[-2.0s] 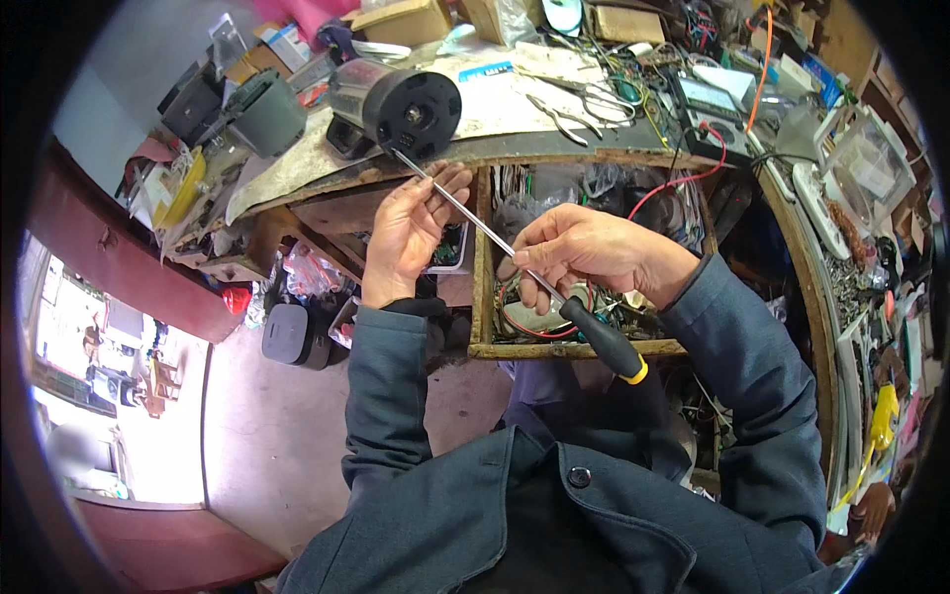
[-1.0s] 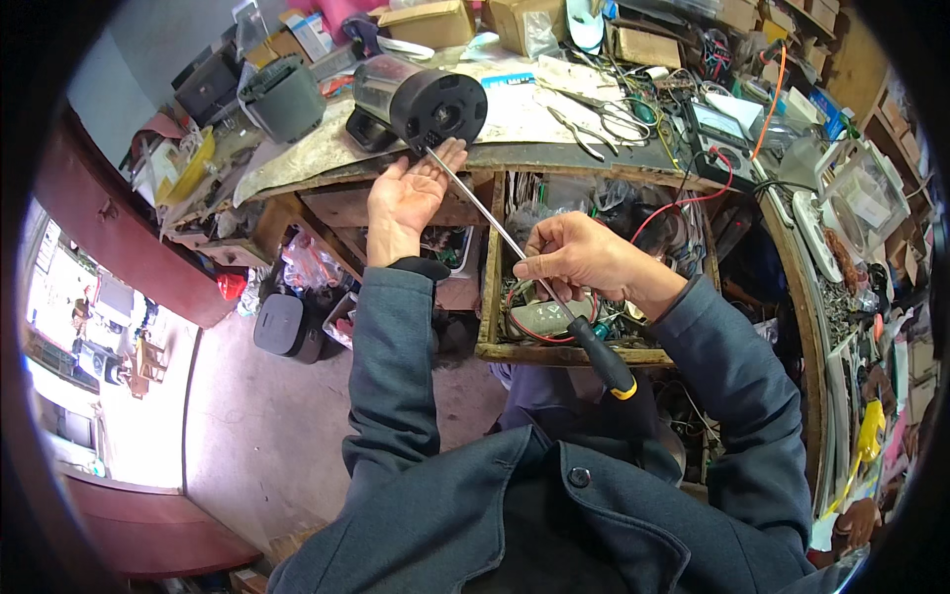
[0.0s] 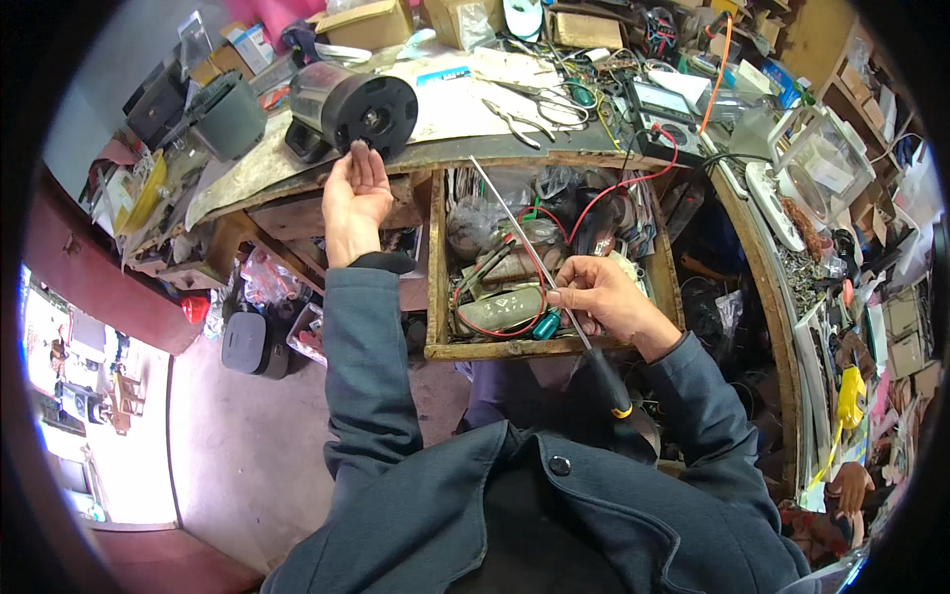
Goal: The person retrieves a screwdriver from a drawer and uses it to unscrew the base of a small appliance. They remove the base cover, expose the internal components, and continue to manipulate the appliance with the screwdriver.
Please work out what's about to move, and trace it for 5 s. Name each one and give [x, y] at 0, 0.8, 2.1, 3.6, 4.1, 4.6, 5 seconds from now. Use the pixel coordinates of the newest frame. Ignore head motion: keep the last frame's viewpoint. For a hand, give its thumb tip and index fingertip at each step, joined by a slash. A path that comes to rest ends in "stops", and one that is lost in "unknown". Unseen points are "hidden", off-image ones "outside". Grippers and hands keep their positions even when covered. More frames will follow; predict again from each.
long screwdriver with black and yellow handle: [558, 296] [575, 271] [470, 256] [521, 139] [598, 183] [581, 277] [490, 318]
left hand: [345, 157]/[350, 148] [468, 113]/[459, 112] [341, 159]/[377, 141] [360, 154]/[385, 133] [407, 119]/[413, 107] [473, 105]/[467, 94] [428, 192]/[445, 192]
right hand: [550, 295]/[561, 296] [582, 295]/[584, 297] [440, 239]/[431, 232] [457, 144]/[461, 135] [579, 180]/[564, 170] [585, 293]/[573, 273] [501, 350]/[486, 321]

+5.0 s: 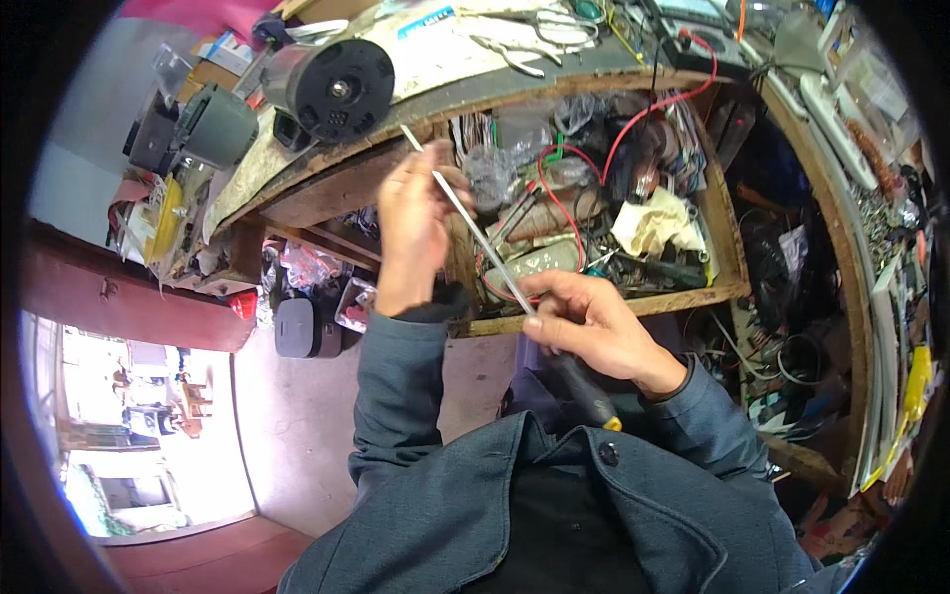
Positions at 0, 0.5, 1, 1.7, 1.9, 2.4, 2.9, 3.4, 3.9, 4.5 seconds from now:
long screwdriver with black and yellow handle: [514, 288] [501, 250] [505, 231] [511, 217] [516, 202] stops
left hand: [427, 150]/[449, 145] [389, 131]/[408, 134] [391, 129]/[409, 130] [391, 123]/[408, 129] [392, 120]/[407, 126] [394, 118]/[408, 125] [393, 119]/[409, 124] [397, 118]/[410, 124] [396, 116]/[411, 123] [411, 124]/[427, 127]
right hand: [528, 326]/[511, 291] [544, 317]/[526, 266] [551, 289]/[533, 245] [570, 269]/[540, 231] [589, 241]/[549, 212] [584, 244]/[551, 210] [582, 248]/[549, 213] [591, 237]/[553, 207] [588, 238]/[545, 215] [583, 257]/[556, 213]

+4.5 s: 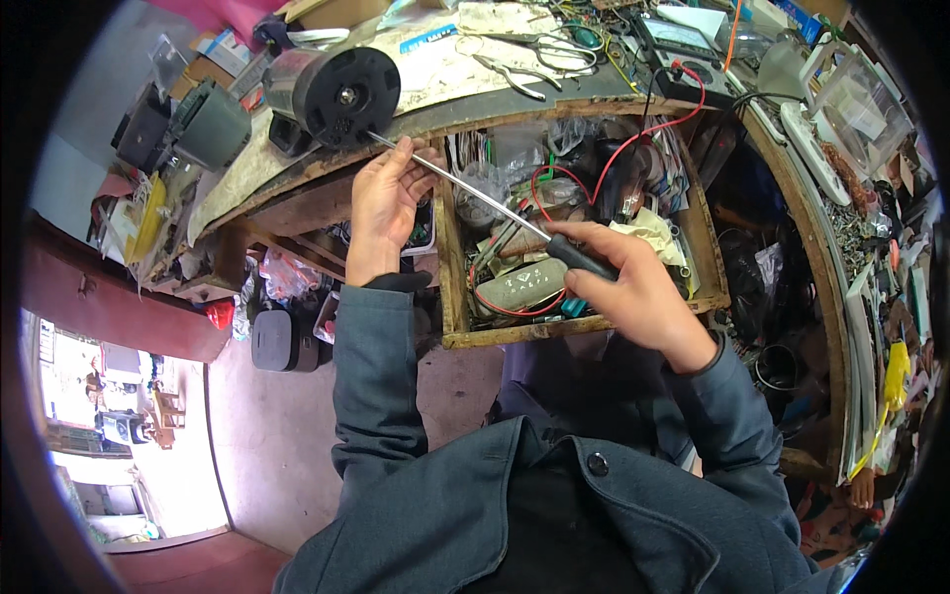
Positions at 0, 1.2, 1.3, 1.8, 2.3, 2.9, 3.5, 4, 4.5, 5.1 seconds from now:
long screwdriver with black and yellow handle: [512, 217] [510, 213] [510, 214] [509, 219] [498, 228] [495, 237] [502, 239] [498, 227] [507, 239] [506, 99]
left hand: [406, 140]/[420, 143] [413, 150]/[427, 158] [416, 152]/[428, 156] [415, 151]/[427, 152] [348, 144]/[385, 135] [339, 141]/[385, 130] [348, 148]/[383, 138] [359, 153]/[382, 143] stops
right hand: [575, 272]/[550, 230] [581, 274]/[571, 242] [565, 280]/[557, 239] [491, 229]/[506, 234] [474, 218]/[487, 228] [468, 239]/[484, 236] [479, 239]/[495, 237] [461, 216]/[479, 218] [476, 231]/[493, 232] [464, 123]/[449, 113]

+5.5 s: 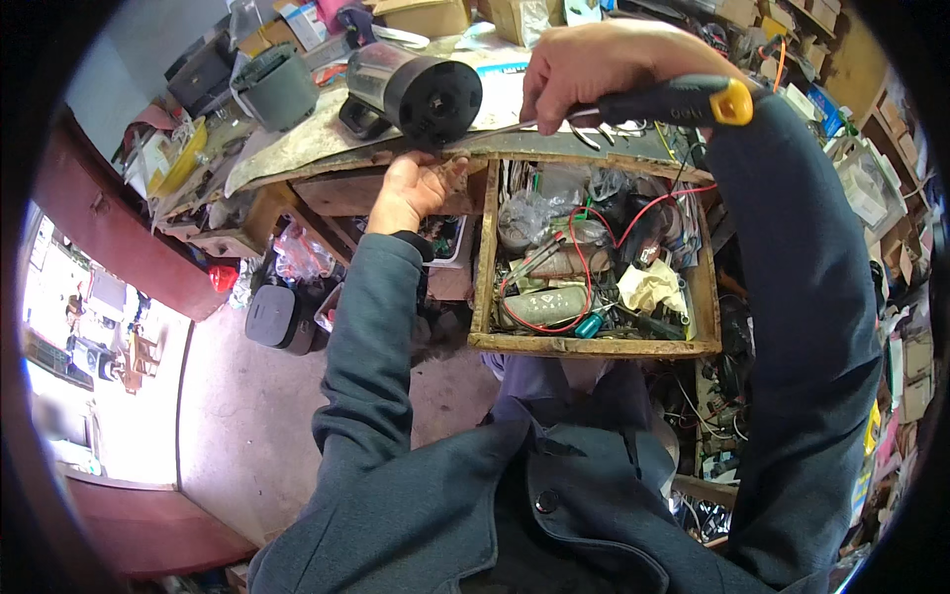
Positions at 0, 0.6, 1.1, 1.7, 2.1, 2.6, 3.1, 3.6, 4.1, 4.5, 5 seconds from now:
long screwdriver with black and yellow handle: [579, 113] [587, 133] [578, 127] [625, 146] [678, 190] [696, 274] [641, 278] [583, 261] [568, 228] [570, 216] [591, 213]
left hand: [424, 152]/[446, 152] [434, 148]/[455, 145] [431, 152]/[450, 147] [436, 156]/[440, 160] [440, 154]/[454, 141] [490, 128]/[485, 130] [571, 138]/[572, 156] [506, 135]/[510, 144] [398, 104]/[380, 80] stops
right hand: [549, 129]/[533, 113] [556, 146]/[547, 136] [540, 140]/[528, 128] [594, 148]/[581, 131] [653, 183]/[634, 165] [704, 299]/[691, 267] [638, 316]/[638, 267] [605, 327]/[601, 284] [589, 286]/[588, 249] [595, 281]/[593, 246] [612, 275]/[609, 237]

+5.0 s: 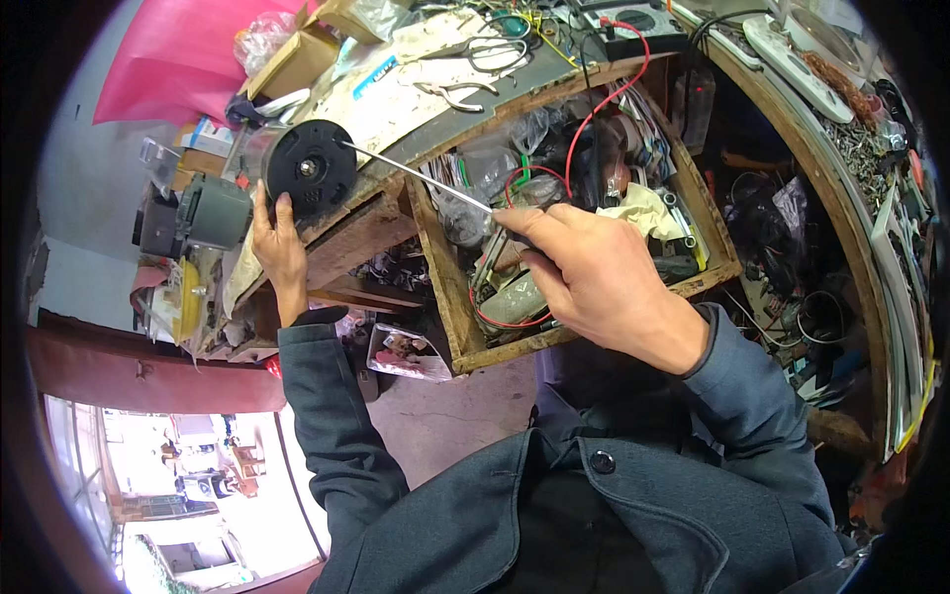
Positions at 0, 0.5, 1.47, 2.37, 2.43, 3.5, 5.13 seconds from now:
long screwdriver with black and yellow handle: [478, 205] [447, 247] [464, 176] [458, 176] [457, 176] [480, 164] [470, 165]
right hand: [541, 259]/[514, 220] [503, 328]/[470, 268] [545, 229]/[503, 182] [562, 192]/[569, 153] [559, 205]/[574, 155] [540, 211]/[544, 159] [533, 204]/[520, 151]

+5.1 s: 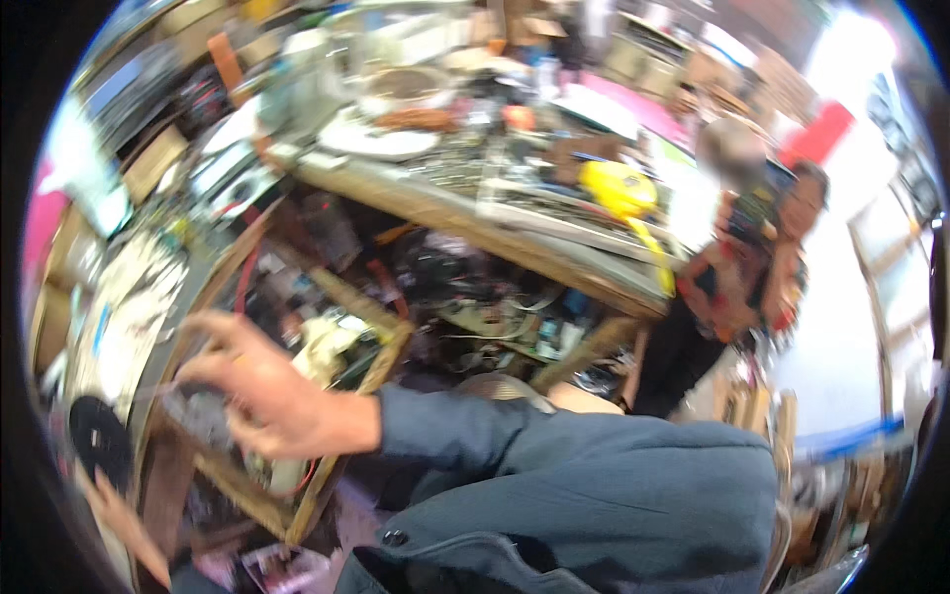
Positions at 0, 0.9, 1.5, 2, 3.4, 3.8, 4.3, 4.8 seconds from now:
long screwdriver with black and yellow handle: [171, 388] [181, 402] [204, 385] [169, 258] [154, 302] stops
metal pliers with pale handles: [155, 320] [155, 320] [155, 320] [155, 320] [138, 398] stops
left hand: [94, 473]/[77, 459] [121, 403]/[131, 387] [132, 390]/[138, 375] [78, 432]/[66, 423] stops
right hand: [220, 392]/[187, 365] [245, 396]/[217, 384] [301, 401]/[274, 400] [208, 249]/[189, 241] [130, 375]/[139, 391] [122, 376]/[131, 390] [125, 382]/[139, 395] [125, 385]/[138, 398]

